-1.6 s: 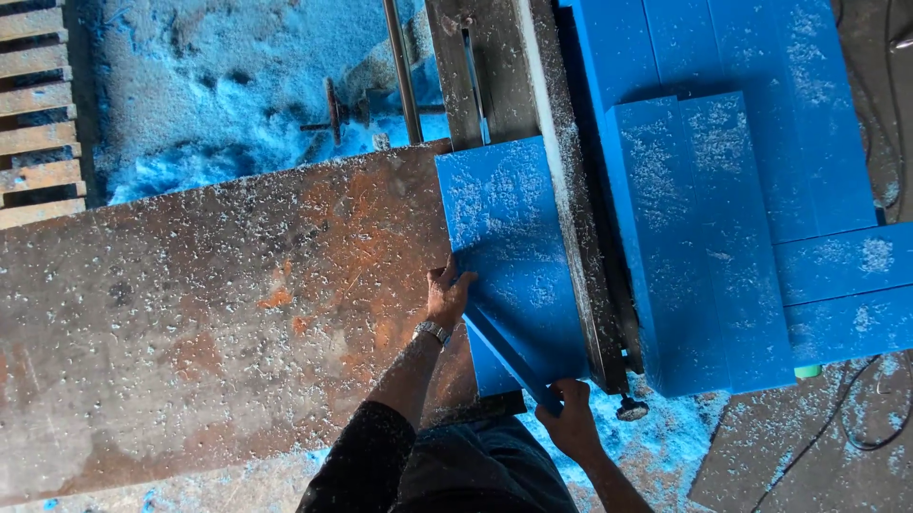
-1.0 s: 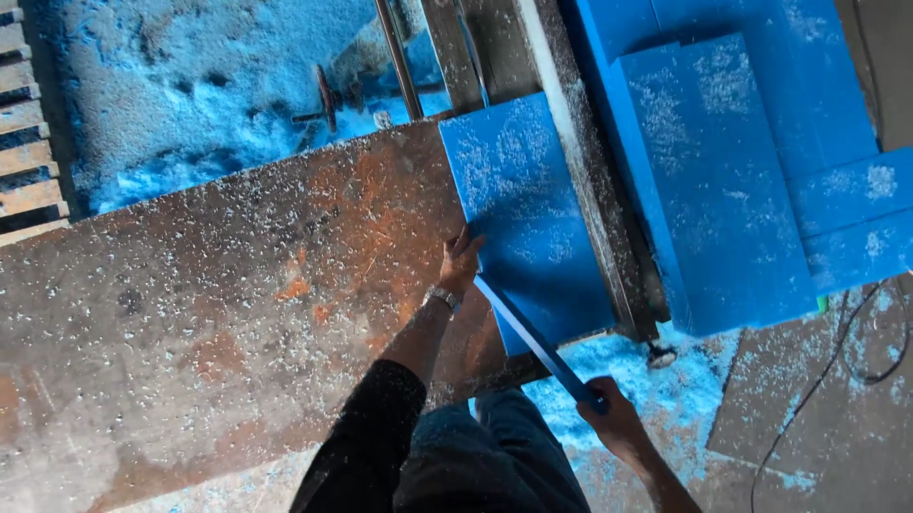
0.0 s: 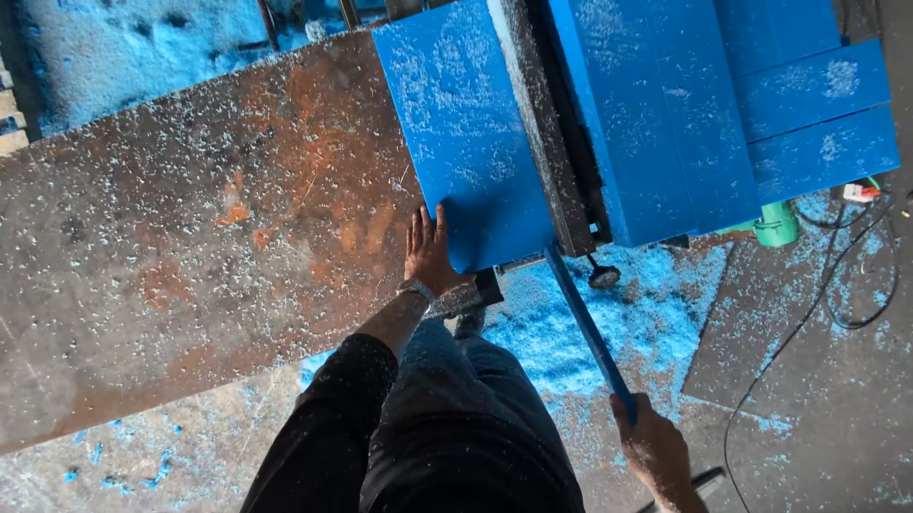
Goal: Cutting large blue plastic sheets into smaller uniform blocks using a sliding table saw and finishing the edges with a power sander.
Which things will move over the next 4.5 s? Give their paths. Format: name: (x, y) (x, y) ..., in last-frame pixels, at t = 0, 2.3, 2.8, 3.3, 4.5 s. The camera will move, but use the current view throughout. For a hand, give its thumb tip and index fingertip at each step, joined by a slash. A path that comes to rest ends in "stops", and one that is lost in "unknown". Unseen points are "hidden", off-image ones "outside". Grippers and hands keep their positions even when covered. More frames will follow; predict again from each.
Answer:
narrow blue push stick: (591, 339) hidden hidden (580, 299) (479, 103)
blue plastic board: (464, 140) (463, 129) (459, 124) (458, 110) outside
rusty metal sliding saw table: (214, 235) (162, 238) (160, 236) (163, 217) (115, 46)
left hand: (474, 279)/(437, 208) (463, 270)/(431, 203) (461, 265)/(427, 197) (460, 247)/(425, 186) (397, 130)/(356, 54)

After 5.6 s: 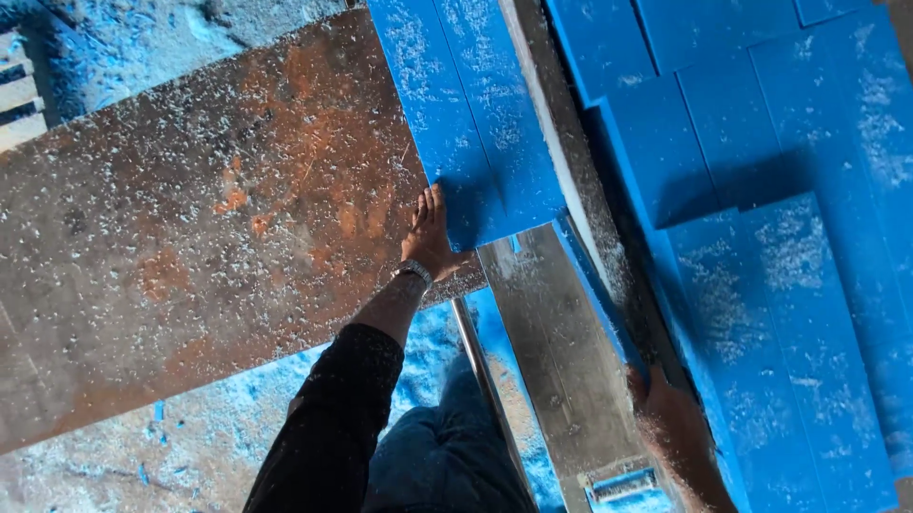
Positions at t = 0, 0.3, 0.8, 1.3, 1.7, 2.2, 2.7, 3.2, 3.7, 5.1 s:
narrow blue push stick: (599, 299) (588, 278) (569, 198) (441, 157) (415, 138) (397, 204) stops
blue plastic board: (466, 107) (460, 81) (407, 29) outside outside outside (341, 8) (345, 53) (349, 36) (375, 93)
blue plastic plank: hidden hidden (474, 25) (474, 25) (474, 25) (479, 24) outside (606, 138) (662, 281) (783, 217)
rusty metal sliding saw table: (214, 228) (217, 186) (206, 148) (174, 138) (176, 117) stops
left hand: (472, 257)/(438, 188) (464, 230)/(433, 161) (434, 154)/(398, 99) (387, 90)/(337, 53) (376, 80)/(323, 23) (412, 72)/(334, 36) (391, 104)/(328, 62) (399, 146)/(335, 111) (393, 148)/(329, 113) (418, 212)/(358, 172)
right hand: (634, 379)/(651, 387) (621, 347)/(641, 354) (589, 230)/(607, 253) (429, 180)/(443, 191) (381, 163)/(401, 148) outside outside (530, 71)/outside (643, 244)/(702, 195) (806, 202)/(852, 173)

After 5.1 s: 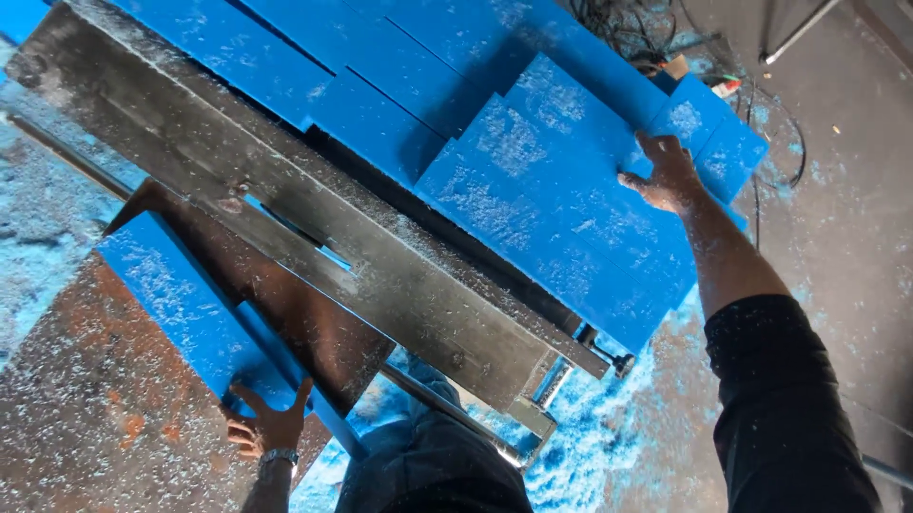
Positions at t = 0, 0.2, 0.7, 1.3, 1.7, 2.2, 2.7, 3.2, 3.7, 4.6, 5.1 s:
narrow blue push stick: (300, 378) (300, 378) (300, 378) (300, 378) (300, 378) (370, 409) (417, 496) outside outside stops
blue plastic board: (197, 313) (208, 312) (212, 316) (196, 316) (199, 349) (267, 399) (367, 440) (423, 457) (483, 492) (566, 482) (538, 383)
blue plastic plank: (628, 160) (640, 160) (636, 136) (637, 117) (649, 114) stops
rusty metal sliding saw table: (121, 413) (121, 413) (121, 413) (121, 413) outside outside outside outside stops
left hand: (310, 385)/(231, 387) (314, 385)/(237, 385) (312, 394)/(242, 387) (300, 395)/(227, 391) (312, 411)/(238, 416) (367, 452)/(300, 461) outside/(440, 497) outside (471, 496)/(505, 502) (505, 487)/(509, 466) (550, 419)/(502, 407)
right hand: (620, 178)/(639, 134) (623, 168)/(629, 135) (718, 223)/(713, 231) (710, 238)/(686, 239) (615, 387)/(626, 381) (389, 496)/(402, 485) outside outside/(496, 468) outside/(589, 471) outside/(645, 493) (620, 424)/(608, 423)

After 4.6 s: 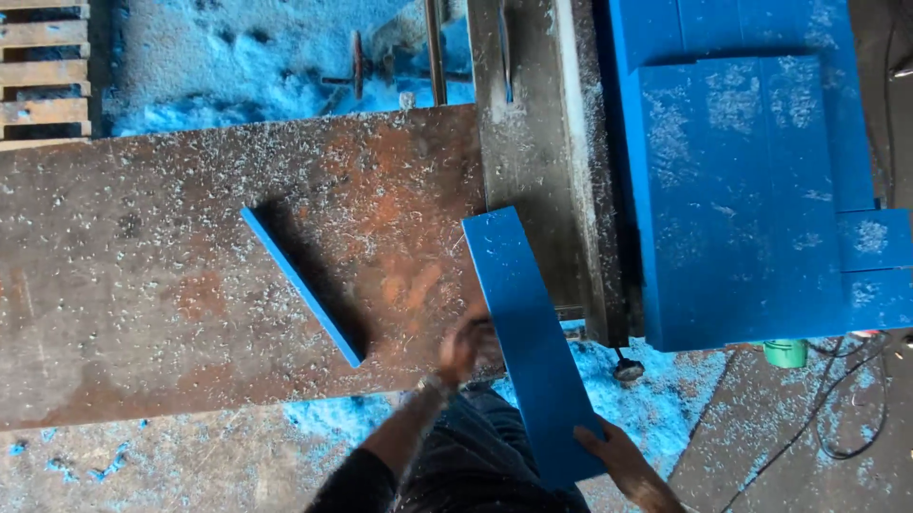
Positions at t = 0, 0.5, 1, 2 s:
narrow blue push stick: (300, 286) (300, 286) (300, 286) (332, 299)
blue plastic board: (534, 346) (560, 289) (559, 262) (566, 261)
left hand: (478, 324)/(489, 320) (552, 311)/(525, 275) (558, 291)/(527, 265) (382, 299)/(358, 293)
right hand: (579, 426)/(573, 425) (580, 392)/(568, 389) (564, 386)/(561, 374) (510, 383)/(538, 421)

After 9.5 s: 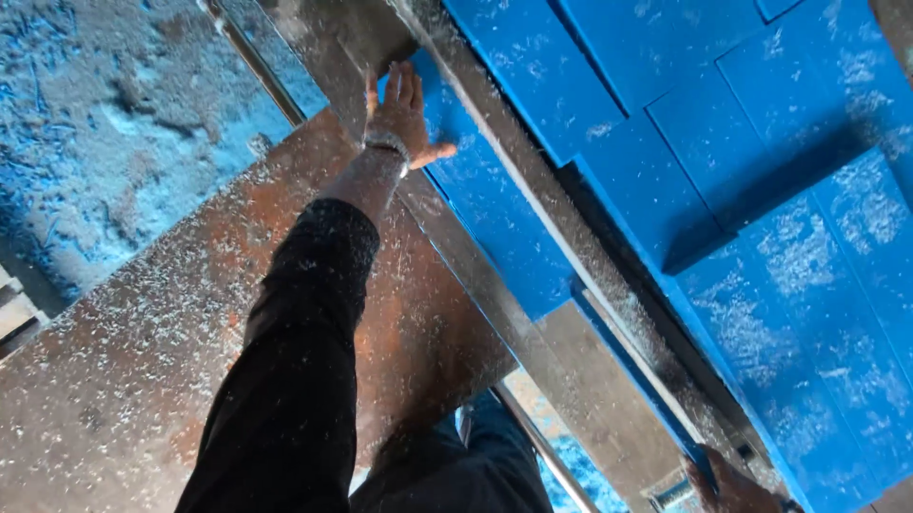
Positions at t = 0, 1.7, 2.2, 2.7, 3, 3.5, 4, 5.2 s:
narrow blue push stick: (638, 378) hidden hidden (394, 290) (347, 184) (341, 143) stops
blue plastic board: (482, 190) (415, 77) (387, 99) (236, 169) (210, 276) (286, 145) (676, 240) outside
left hand: (452, 140)/(415, 65) (377, 56)/(427, 32) (371, 74)/(391, 50) (211, 233)/(190, 145) (221, 326)/(205, 310) (319, 262)/(305, 211) (671, 205)/(660, 197) (787, 340)/(857, 277)

